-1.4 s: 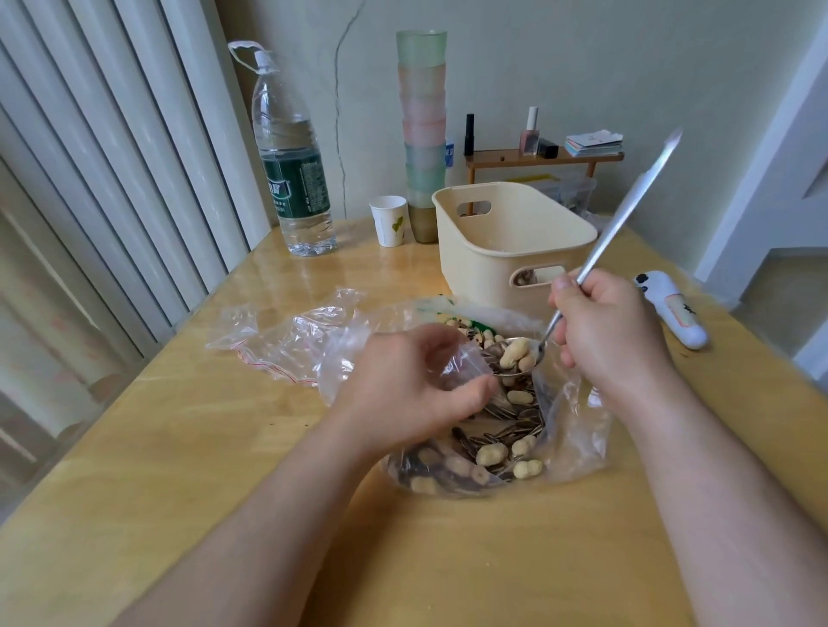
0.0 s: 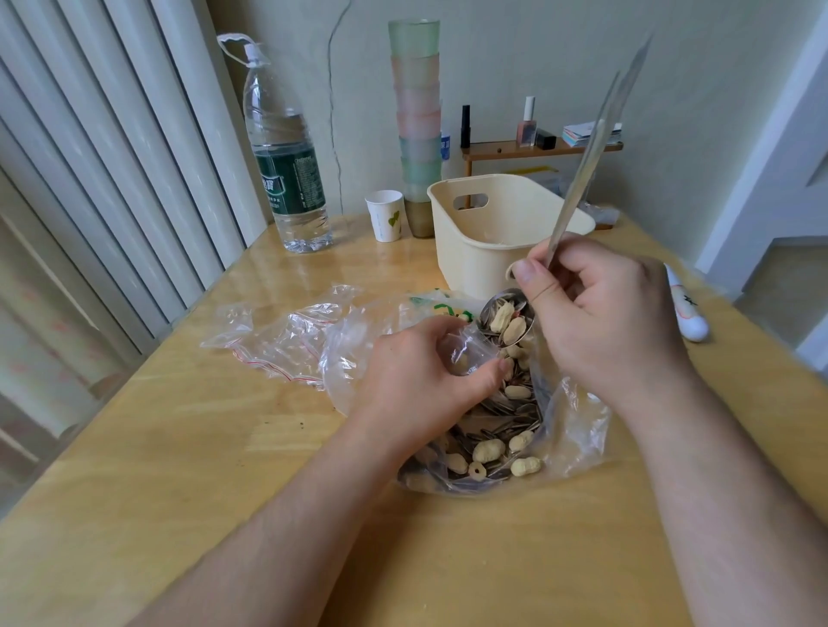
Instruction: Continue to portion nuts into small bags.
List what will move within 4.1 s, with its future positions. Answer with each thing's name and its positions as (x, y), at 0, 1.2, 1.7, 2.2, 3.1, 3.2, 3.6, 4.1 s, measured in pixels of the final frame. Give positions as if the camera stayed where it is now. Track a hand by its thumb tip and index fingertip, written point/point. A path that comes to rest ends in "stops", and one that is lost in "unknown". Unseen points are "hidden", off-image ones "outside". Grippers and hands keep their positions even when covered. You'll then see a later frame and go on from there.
long metal ladle: (549, 256) (544, 260) (592, 242) (503, 301) (533, 284) (542, 276) (594, 239) (524, 258)
small clear zip bag: (468, 353) (460, 346) (431, 333) (397, 329) (381, 310) (394, 315) (431, 340) (428, 329)
left hand: (504, 357)/(461, 310) (498, 355)/(451, 310) (462, 334)/(429, 314) (427, 319)/(395, 310) (421, 309)/(399, 302) (430, 319)/(399, 297) (461, 361)/(436, 305) (468, 340)/(437, 302)
right hand: (525, 259)/(530, 278) (522, 262)/(519, 280) (567, 237)/(554, 261) (483, 310)/(497, 345) (506, 294)/(497, 316) (515, 287)/(506, 309) (567, 233)/(554, 257) (493, 261)/(497, 279)

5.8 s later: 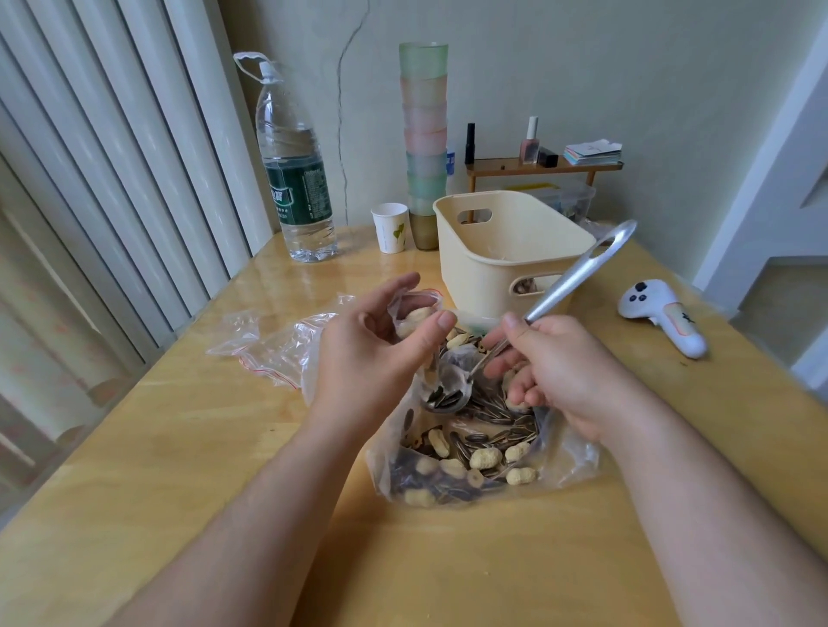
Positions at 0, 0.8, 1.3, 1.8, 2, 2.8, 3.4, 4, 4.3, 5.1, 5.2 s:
long metal ladle: (528, 321) (499, 388) stops
small clear zip bag: (417, 323) (443, 342) (465, 350) (463, 345) (460, 345) (458, 348) (465, 352) (462, 350) (466, 351) stops
left hand: (446, 318)/(414, 274) (486, 348)/(446, 287) (453, 328)/(452, 316) (433, 312)/(443, 318) (428, 312)/(432, 315) (430, 311)/(444, 325) (444, 320)/(453, 331) (438, 317)/(448, 329) (443, 322)/(453, 329) (446, 325)/(458, 335) (450, 325)/(461, 332)
right hand: (506, 316)/(490, 345) (464, 335)/(464, 341) (482, 317)/(480, 315) (488, 310)/(483, 308) (485, 312)/(483, 308) (476, 317)/(473, 318) (478, 319)/(476, 316) (473, 318)/(474, 311) (470, 319)/(471, 312) (465, 324)/(463, 320) (464, 323)/(465, 322)

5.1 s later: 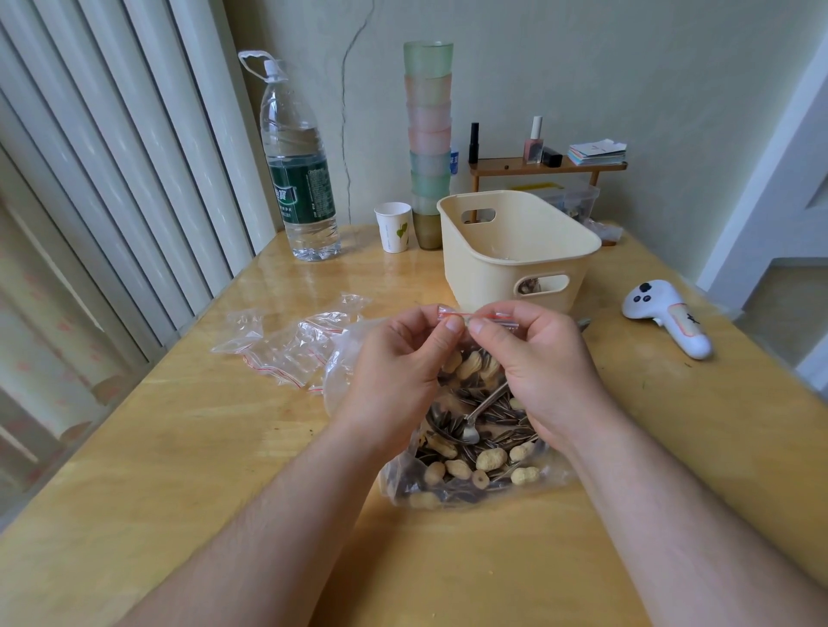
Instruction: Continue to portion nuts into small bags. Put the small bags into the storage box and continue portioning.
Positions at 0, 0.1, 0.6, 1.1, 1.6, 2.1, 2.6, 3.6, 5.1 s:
small clear zip bag: (471, 354) (472, 356) (467, 356) (474, 357) (472, 358) (468, 350) (460, 335) (522, 256) (522, 256)
left hand: (451, 324)/(463, 334) (455, 325)/(466, 332) (450, 318)/(459, 330) (459, 325)/(469, 332) (451, 318)/(460, 333) (438, 308)/(460, 335) (481, 328)/(471, 317) (511, 258)/(505, 264) (310, 384)/(329, 381)
right hand: (470, 324)/(468, 320) (469, 323)/(470, 322) (466, 322)/(468, 322) (468, 323)/(470, 327) (476, 320)/(483, 324) (492, 304)/(487, 319) (487, 293)/(471, 305) (523, 193)/(500, 199) (450, 350)/(430, 350)

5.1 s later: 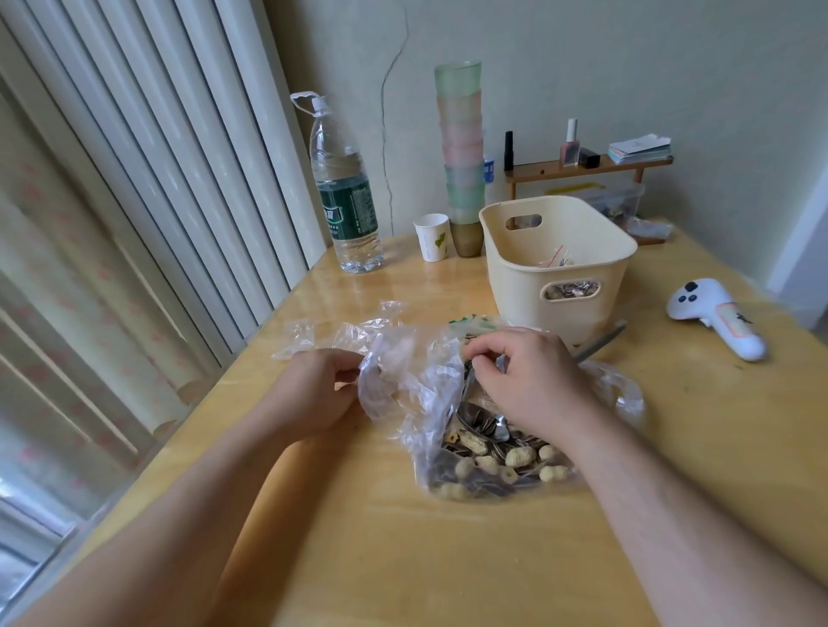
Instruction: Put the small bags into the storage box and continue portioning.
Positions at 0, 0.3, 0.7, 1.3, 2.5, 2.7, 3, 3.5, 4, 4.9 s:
long metal ladle: (556, 371) (556, 371) (556, 371) (556, 371) (556, 371) (556, 371) (556, 371) (556, 371) (556, 371) (533, 395)
small clear zip bag: (352, 356) (400, 267) (497, 311) (504, 335) (494, 328) (506, 339) (499, 361) (495, 349) (496, 353) (497, 358)
left hand: (355, 386)/(371, 383) (373, 264)/(375, 248) (500, 324)/(488, 309) (499, 350)/(502, 331) (492, 345)/(479, 330) (528, 391)/(510, 333) (535, 392)/(494, 337) (532, 375)/(493, 312) (534, 377)/(498, 305) (533, 378)/(513, 350)
right hand: (480, 354)/(461, 354) (475, 336)/(465, 331) (516, 305)/(538, 293) (487, 334)/(492, 353) (513, 333)/(512, 332) (507, 349)/(496, 334) (493, 356)/(487, 340) (502, 331)/(505, 322) (505, 338)/(510, 336) (527, 371)/(566, 407)

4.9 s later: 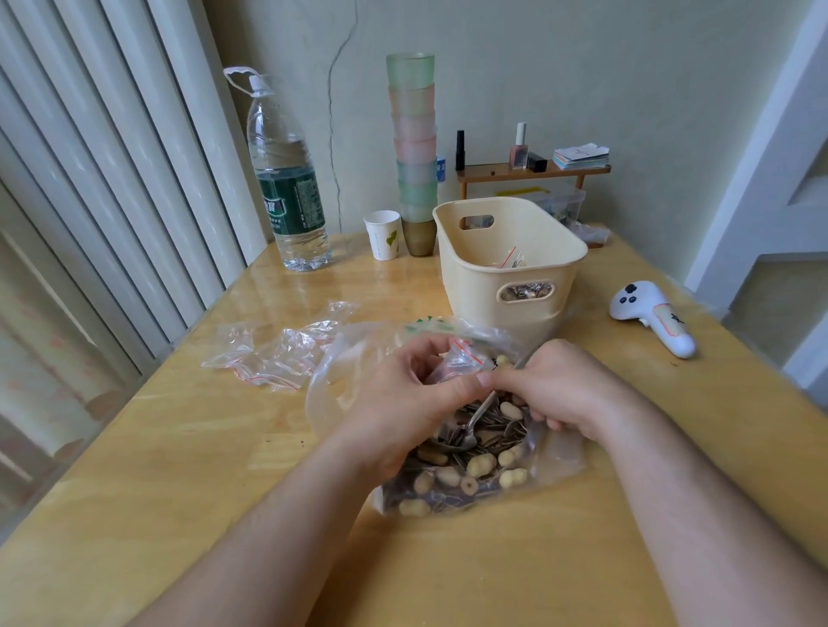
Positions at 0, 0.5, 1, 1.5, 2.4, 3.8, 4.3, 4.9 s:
long metal ladle: (492, 398) (459, 323) (484, 319) (472, 336) (480, 322) (556, 283) (579, 255) (514, 280)
small clear zip bag: (457, 362) (430, 348) (426, 452) (428, 426) (407, 344) (409, 340) (452, 356) (450, 353)
large plastic bag of peanuts and sunflower seeds: (463, 427) (463, 427) (463, 415) (457, 406) (456, 413) stops
left hand: (494, 382)/(473, 353) (473, 370)/(461, 341) (422, 501)/(424, 467) (433, 452)/(429, 435) (425, 364)/(404, 335) (445, 351)/(414, 310) (482, 379)/(446, 317) (476, 367)/(432, 322)
right hand: (485, 373)/(523, 408) (452, 335)/(462, 344) (491, 327)/(505, 344) (477, 332)/(490, 346) (466, 329)/(466, 337) (539, 283)/(529, 291) (557, 246)/(551, 257) (509, 271)/(512, 285)

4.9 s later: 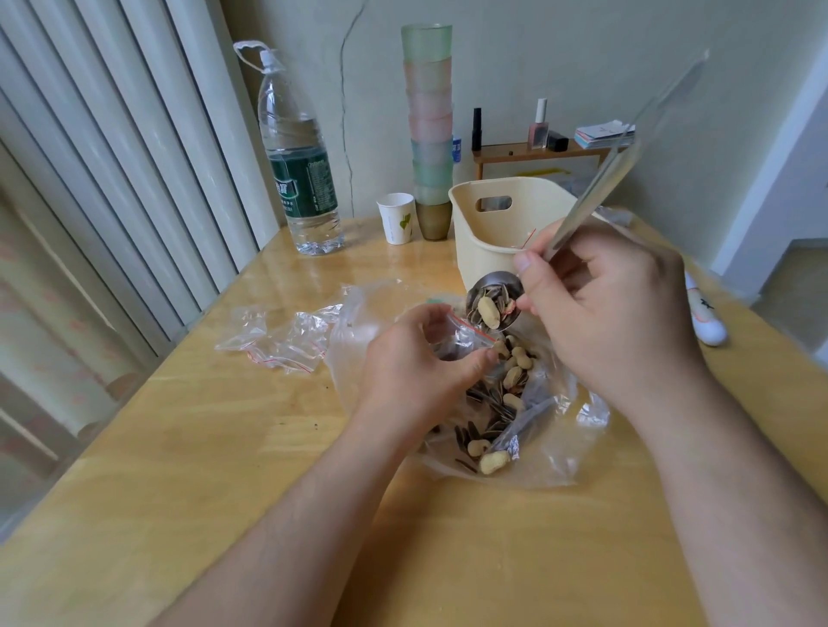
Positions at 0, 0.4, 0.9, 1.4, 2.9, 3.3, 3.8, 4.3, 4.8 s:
long metal ladle: (554, 247) (542, 252) (531, 263) (524, 265) (469, 316) (464, 334) (483, 321) (532, 281) (594, 235)
small clear zip bag: (467, 337) (470, 340) (475, 353) (478, 354) (406, 330) (400, 326) (383, 313) (393, 307) (458, 343)
left hand: (494, 351)/(448, 306) (501, 354)/(455, 307) (511, 372)/(447, 313) (526, 353)/(458, 360) (422, 305)/(389, 295) (416, 298)/(382, 289) (405, 288)/(363, 270) (426, 294)/(375, 254) (492, 364)/(457, 311)
right hand: (534, 249)/(536, 265) (525, 254)/(525, 265) (512, 272)/(511, 281) (502, 279)/(499, 285) (446, 328)/(448, 354) (436, 348)/(433, 363) (453, 332)/(451, 346) (506, 285)/(501, 301) (567, 232)/(556, 255)

